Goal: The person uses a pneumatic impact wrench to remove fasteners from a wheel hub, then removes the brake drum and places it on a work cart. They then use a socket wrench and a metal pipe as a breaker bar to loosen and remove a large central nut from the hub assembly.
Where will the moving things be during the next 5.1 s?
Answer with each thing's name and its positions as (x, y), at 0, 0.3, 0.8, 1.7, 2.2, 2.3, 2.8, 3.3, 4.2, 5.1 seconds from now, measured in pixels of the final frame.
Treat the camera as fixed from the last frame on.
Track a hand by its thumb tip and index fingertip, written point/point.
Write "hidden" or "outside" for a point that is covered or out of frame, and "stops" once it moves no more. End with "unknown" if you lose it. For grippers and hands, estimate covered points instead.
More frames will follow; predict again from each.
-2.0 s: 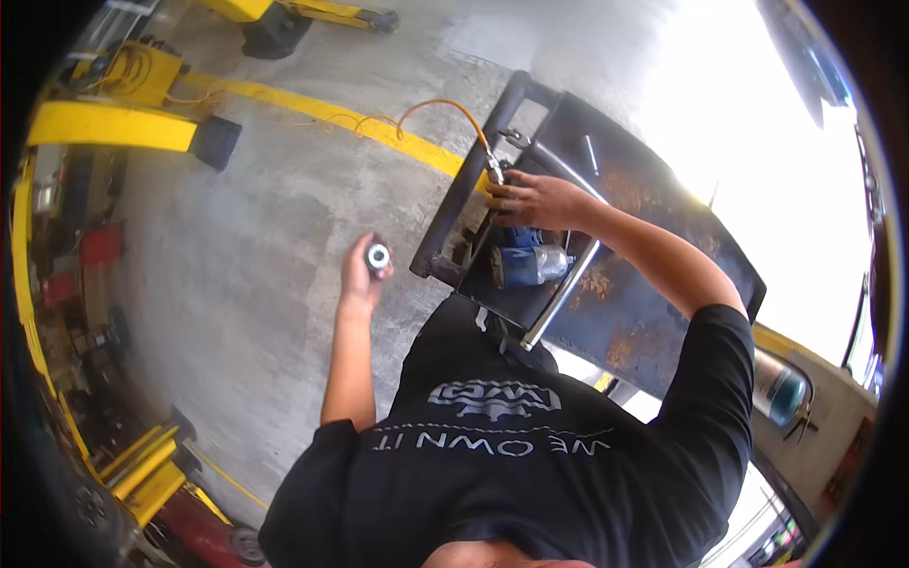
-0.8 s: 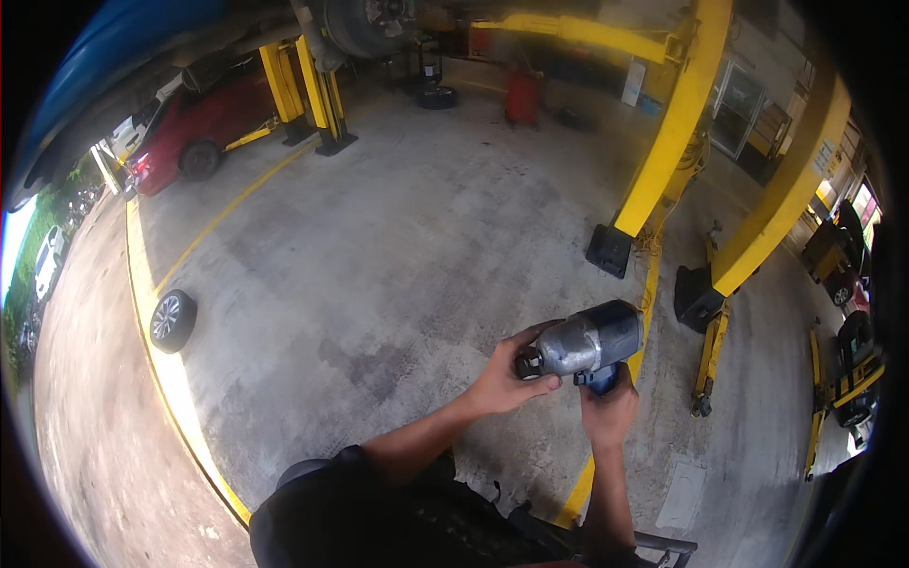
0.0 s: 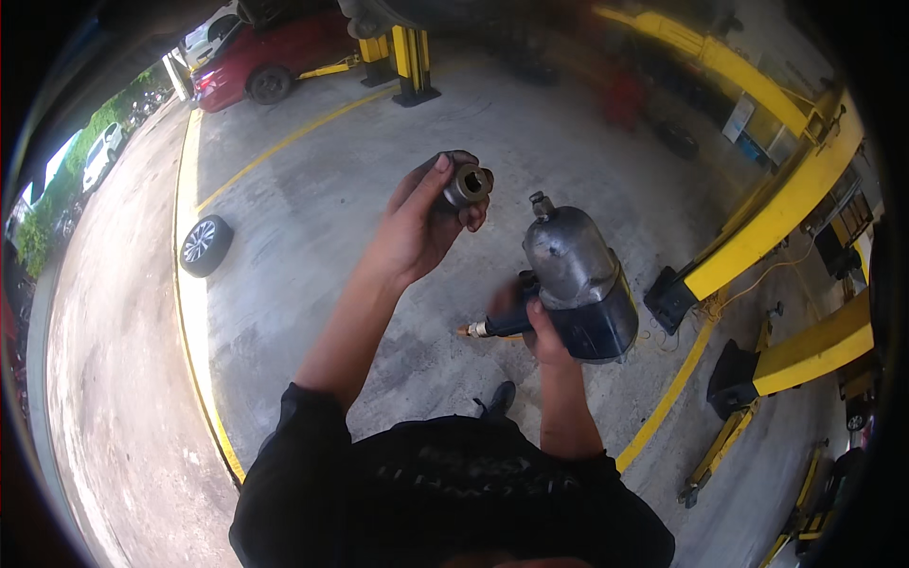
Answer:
blue and silver pneumatic impact wrench: (579, 288) (573, 224) (592, 206) (588, 176) (610, 139) (616, 104) outside outside outside outside
large steel socket: (467, 182) (492, 141) (552, 109) (503, 83) (548, 69) (545, 25) outside stops
orange coiled air hose: hidden (624, 307) (662, 261) (639, 275) (575, 278) (579, 280) (608, 225) (580, 238) stops
left hand: (438, 159)/(465, 160) (480, 93)/(502, 127) (557, 82)/(562, 104) (484, 39)/(510, 70) (552, 41)/(552, 48) (548, 25)/(553, 29) outside outside outside outside
right hand: (520, 301)/(513, 276) (521, 250)/(527, 255) (539, 222)/(538, 202) (543, 204)/(542, 160) (566, 159)/(556, 141) (573, 122)/(561, 106) (537, 8)/(544, 16) (544, 7)/(549, 24) (536, 12)/(551, 19) (541, 13)/(535, 11)

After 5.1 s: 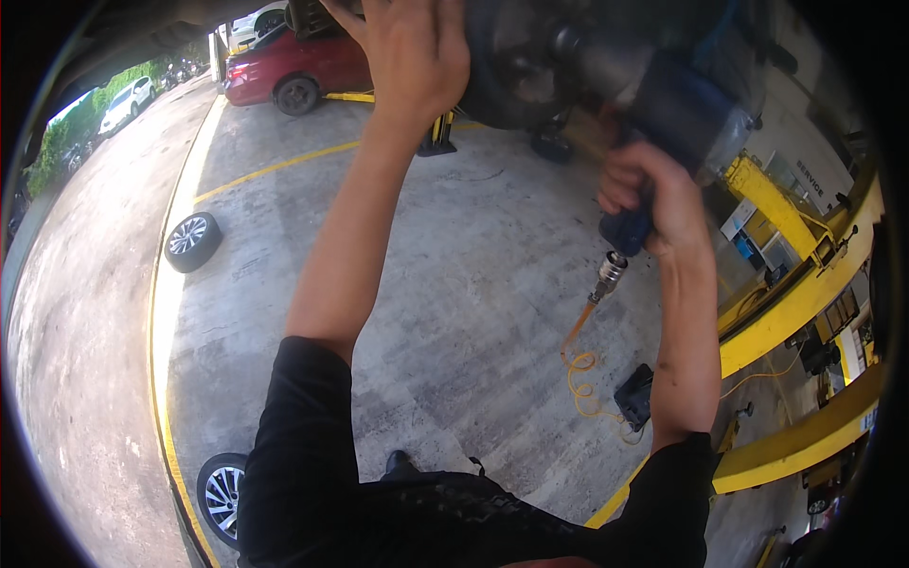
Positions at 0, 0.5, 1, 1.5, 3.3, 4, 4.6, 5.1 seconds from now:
blue and silver pneumatic impact wrench: (662, 102) (659, 97) (674, 103) (667, 104) (637, 223) (692, 392) (746, 385) (766, 361)
large steel socket: (570, 43) (563, 35) (571, 38) (565, 40) (594, 108) (700, 319) (751, 338) (772, 326)
dark hub nut: hidden hidden hidden hidden hidden (738, 293) (775, 159) hidden
orange coiled air hose: (581, 376) (584, 373) (588, 348) (575, 357) (559, 339) (672, 350) (714, 352) (732, 323)
left hand: outside (521, 118)/(504, 76) (613, 50)/(669, 99) (611, 55)/(667, 105) (565, 76)/(612, 104) (733, 271)/(743, 288) (781, 181)/(774, 169) (780, 193)/(775, 173)
right hand: (616, 150)/(609, 143) (614, 147)/(631, 162) (625, 152)/(648, 180) (619, 155)/(640, 182) (569, 236)/(574, 211) (654, 374)/(666, 359) (722, 368)/(728, 370) (748, 341)/(750, 341)

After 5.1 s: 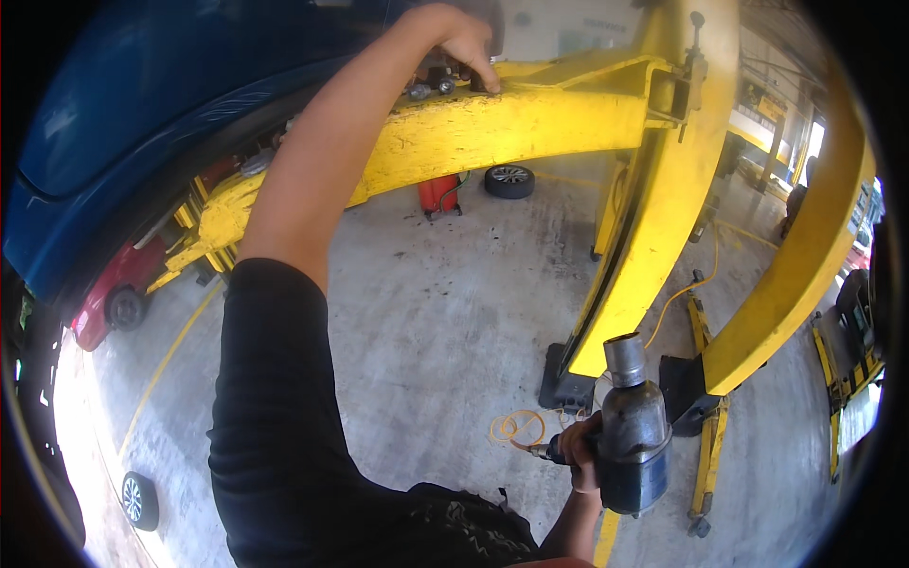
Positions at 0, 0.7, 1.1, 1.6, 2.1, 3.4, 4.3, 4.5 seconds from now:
blue and silver pneumatic impact wrench: (632, 444) (557, 495) outside hidden hidden hidden hidden hidden
large steel socket: (625, 359) (574, 449) outside hidden hidden hidden hidden hidden
orange coiled air hose: (518, 427) (561, 455) outside outside hidden hidden hidden hidden
left hand: (497, 92)/(468, 69) (559, 439)/(580, 426) (563, 564)/(579, 562) unknown
right hand: (568, 441)/(584, 420) (523, 499)/(521, 481) outside outside unknown

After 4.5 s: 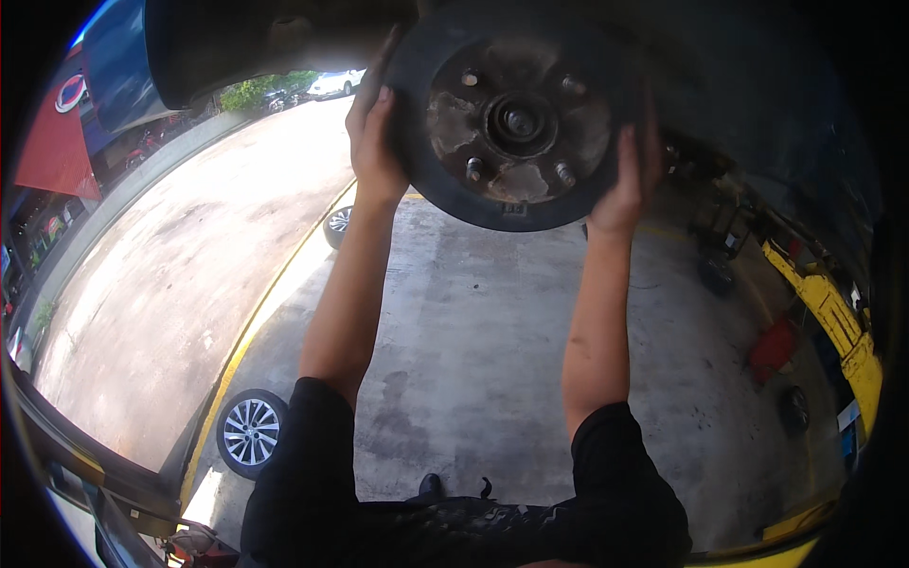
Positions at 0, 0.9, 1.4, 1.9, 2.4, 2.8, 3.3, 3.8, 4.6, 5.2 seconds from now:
brake drum with four studs: (514, 121) (521, 127) (497, 110) (508, 129) (493, 531) outside (205, 567) (145, 527) (103, 535) (114, 535)
left hand: (388, 89)/(396, 35) (384, 88)/(384, 47) (358, 44)/(355, 71) (354, 62)/(356, 82) (276, 438)/(312, 413) (247, 544)/(252, 530) (191, 550)/(196, 556) (169, 551)/(170, 545) (134, 563)/(131, 552) (120, 556)/outside
right hand: (632, 122)/(639, 83) (648, 126)/(653, 95) (650, 79)/(650, 93) (659, 98)/(645, 123) (677, 519)/(655, 440) outside outside/(215, 549) (149, 524)/(142, 493) (106, 528)/(96, 512) (105, 510)/(115, 513)

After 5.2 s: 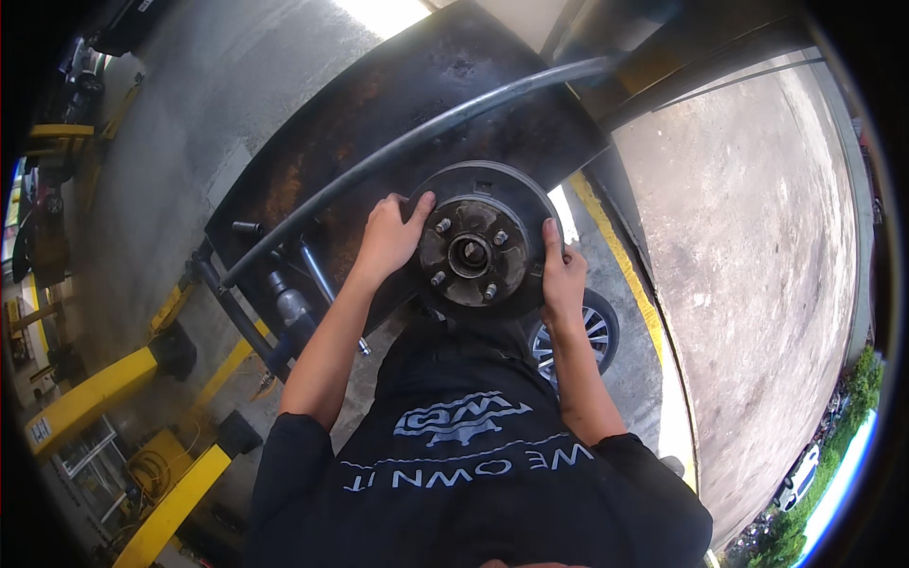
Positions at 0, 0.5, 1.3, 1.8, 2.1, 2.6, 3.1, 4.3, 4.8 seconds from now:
large steel socket: (278, 283) (278, 283) (278, 283) (278, 283) (278, 283) (278, 283) hidden (261, 323) (249, 288)
brake drum with four studs: (476, 244) (493, 216) (494, 208) (501, 199) (495, 194) stops
long metal pipe with breaker bar: (398, 146) (398, 146) (398, 146) (398, 146) (398, 146) (347, 179) (294, 225) (315, 200) (304, 218)
left hand: (433, 195)/(403, 201) (458, 170)/(426, 191) (459, 161)/(431, 178) (460, 178)/(436, 170) (400, 264)/(384, 246) (241, 402)/(237, 392) (304, 301)/(276, 308) (233, 322)/(236, 313) (218, 278)/(233, 283)
right hand: (547, 226)/(533, 253) (555, 203)/(542, 237) (554, 201)/(541, 230) (572, 188)/(554, 189) (614, 159)/(625, 148) (293, 223)/(283, 214) (278, 280)/(290, 254) (319, 216)/(320, 186) (315, 219)/(327, 195)

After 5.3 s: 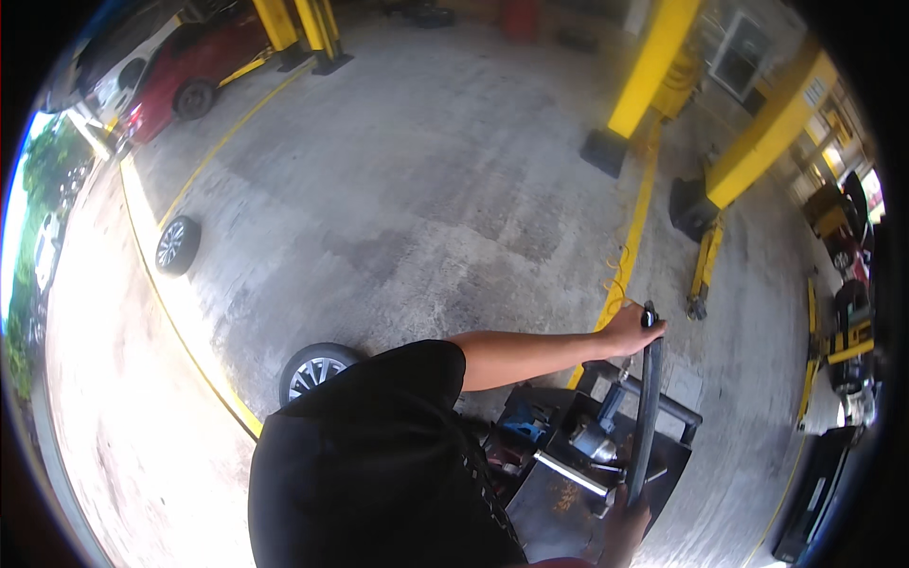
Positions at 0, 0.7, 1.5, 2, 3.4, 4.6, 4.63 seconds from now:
long metal pipe with breaker bar: (645, 433) (251, 206) (195, 246) (183, 238) (114, 230) (168, 138) (170, 136)
left hand: (663, 324)/(649, 333) (207, 204)/(229, 213) (149, 281)/(164, 278) (155, 247)/(153, 248) (99, 226)/(97, 232) (155, 124)/(154, 123) (157, 123)/(157, 123)
right hand: (623, 487)/(634, 485) (353, 220)/(379, 196) (255, 220)/(257, 209) (232, 232)/(234, 226) (139, 235)/(141, 232) (180, 157)/(185, 159) (183, 156)/(188, 157)

